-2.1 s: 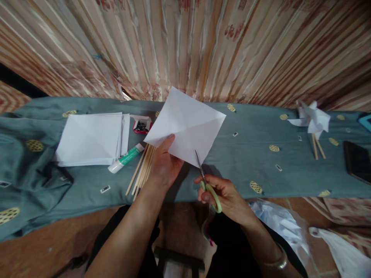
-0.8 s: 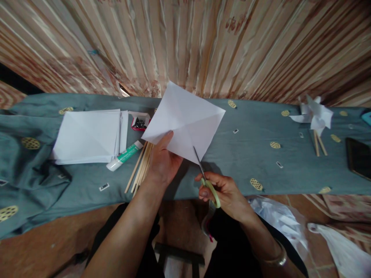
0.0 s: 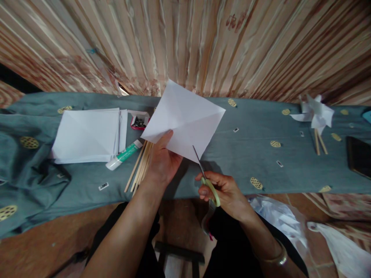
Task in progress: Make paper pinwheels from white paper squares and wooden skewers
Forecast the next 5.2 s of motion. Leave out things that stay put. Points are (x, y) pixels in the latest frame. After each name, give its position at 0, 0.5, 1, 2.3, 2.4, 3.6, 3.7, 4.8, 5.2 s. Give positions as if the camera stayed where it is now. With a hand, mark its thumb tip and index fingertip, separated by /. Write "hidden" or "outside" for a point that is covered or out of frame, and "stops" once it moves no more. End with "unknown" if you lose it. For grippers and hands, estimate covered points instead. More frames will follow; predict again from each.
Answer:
creased white paper square: (184, 124) (184, 123) (187, 124) (201, 133) stops
scissors with light green handles: (204, 177) (204, 176) (206, 177) (212, 174) (212, 174) (210, 173) stops
left hand: (172, 131)/(171, 120) (172, 131)/(171, 121) (175, 133)/(173, 120) (188, 140)/(191, 130) (189, 141)/(191, 131) (190, 141)/(192, 133) stops
right hand: (195, 191)/(197, 181) (196, 191)/(196, 182) (198, 190)/(196, 182) (203, 185)/(203, 184) (204, 184)/(205, 186) (202, 186)/(201, 171) (201, 185)/(201, 170) (198, 184)/(200, 172) (199, 183)/(200, 171)

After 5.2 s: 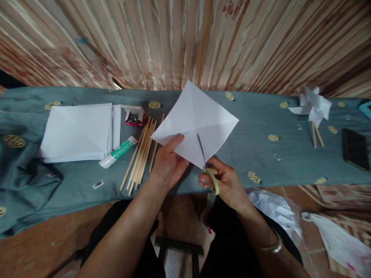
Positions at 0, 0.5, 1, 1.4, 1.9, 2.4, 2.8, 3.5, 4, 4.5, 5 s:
creased white paper square: (195, 127) (195, 128) (194, 128) (191, 127) (181, 127) (211, 160) (209, 137) (180, 114) (180, 113) (181, 116) (182, 116)
scissors with light green handles: (206, 168) (207, 167) (206, 167) (204, 170) (234, 168) (249, 150) (252, 142) (219, 153) (212, 163) (211, 168) (210, 168)
left hand: (184, 136)/(187, 129) (183, 136)/(186, 128) (183, 135)/(185, 127) (181, 134)/(182, 123) (171, 132)/(169, 122) (202, 159)/(203, 157) (187, 134)/(207, 136) (169, 118)/(169, 109) (166, 118)/(170, 108) (167, 122)/(171, 113) (169, 123)/(170, 113)
right hand: (196, 178)/(197, 166) (194, 179)/(197, 168) (195, 180)/(197, 167) (193, 184)/(196, 166) (228, 177)/(220, 164) (237, 160)/(235, 150) (234, 149)/(236, 142) (211, 157)/(205, 155) (210, 177)/(201, 171) (208, 182)/(200, 175) (206, 183)/(199, 175)

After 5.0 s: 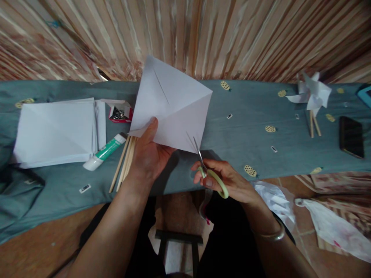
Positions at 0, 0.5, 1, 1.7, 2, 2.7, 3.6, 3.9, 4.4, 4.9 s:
left hand: (156, 118)/(158, 107) (159, 118)/(163, 108) (159, 118)/(164, 108) (159, 117)/(164, 108) (159, 117)/(165, 109) (159, 116)/(164, 107) (160, 116)/(161, 107) (161, 116)/(161, 107) (160, 115)/(161, 106) (160, 115)/(161, 103)

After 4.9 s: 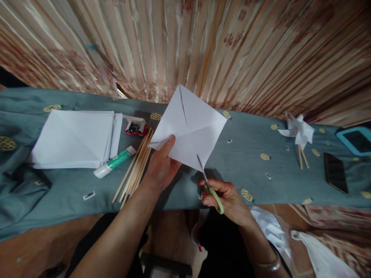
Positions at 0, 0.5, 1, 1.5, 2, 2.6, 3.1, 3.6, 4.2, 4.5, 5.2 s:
creased white paper square: (188, 131) (187, 132) (190, 133) (197, 139) (200, 141) (201, 142) (201, 141) (201, 141) (200, 141) (200, 141) (203, 142)
left hand: (174, 136)/(177, 126) (174, 136)/(178, 127) (176, 137)/(179, 128) (185, 142)/(187, 137) (188, 143)/(191, 142) stops
right hand: (200, 202)/(198, 190) (201, 200)/(199, 190) (202, 201)/(198, 192) (203, 198)/(198, 189) (205, 195)/(202, 195) (207, 197)/(200, 188) (204, 197)/(201, 191) (202, 199)/(201, 191) (201, 199)/(202, 191) (201, 199)/(201, 191) (207, 197)/(205, 195)

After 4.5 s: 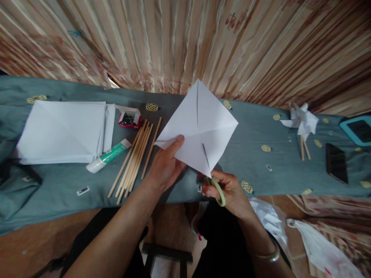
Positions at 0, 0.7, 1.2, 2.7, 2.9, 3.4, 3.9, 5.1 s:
creased white paper square: (198, 132) (202, 133) (204, 134) (202, 135) (202, 135) (199, 133) (189, 134) (208, 150)
scissors with light green handles: (211, 177) (212, 178) (212, 177) (211, 176) (211, 176) (210, 180) (247, 168) (244, 152)
left hand: (184, 136)/(188, 133) (187, 137)/(190, 132) (190, 139)/(191, 137) (188, 139)/(190, 137) (188, 139)/(190, 137) (183, 138)/(188, 135) (172, 140)/(175, 131) (191, 159)/(199, 154)
right hand: (199, 192)/(200, 184) (205, 190)/(204, 188) (205, 189)/(202, 178) (201, 189)/(201, 182) (199, 189)/(203, 185) (203, 194)/(199, 176) (236, 172)/(231, 166) (226, 154)/(230, 151)

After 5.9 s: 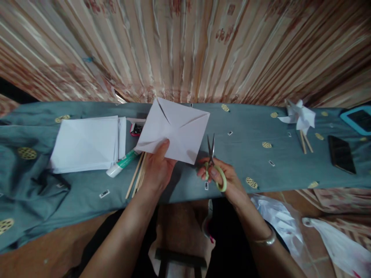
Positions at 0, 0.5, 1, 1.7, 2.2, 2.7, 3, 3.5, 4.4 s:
scissors with light green handles: (212, 163) (202, 179) (202, 177) stops
left hand: (168, 139)/(164, 126) (169, 140)/(164, 125) (171, 142)/(170, 127) (172, 142)/(173, 131) (174, 142)/(172, 128) stops
right hand: (207, 168)/(200, 165) (198, 194)/(190, 186) (197, 193)/(192, 186) (198, 194)/(192, 187) (198, 193)/(194, 187) (199, 193)/(195, 187) (197, 196)/(195, 188) (197, 196)/(196, 186) (198, 196)/(197, 185)

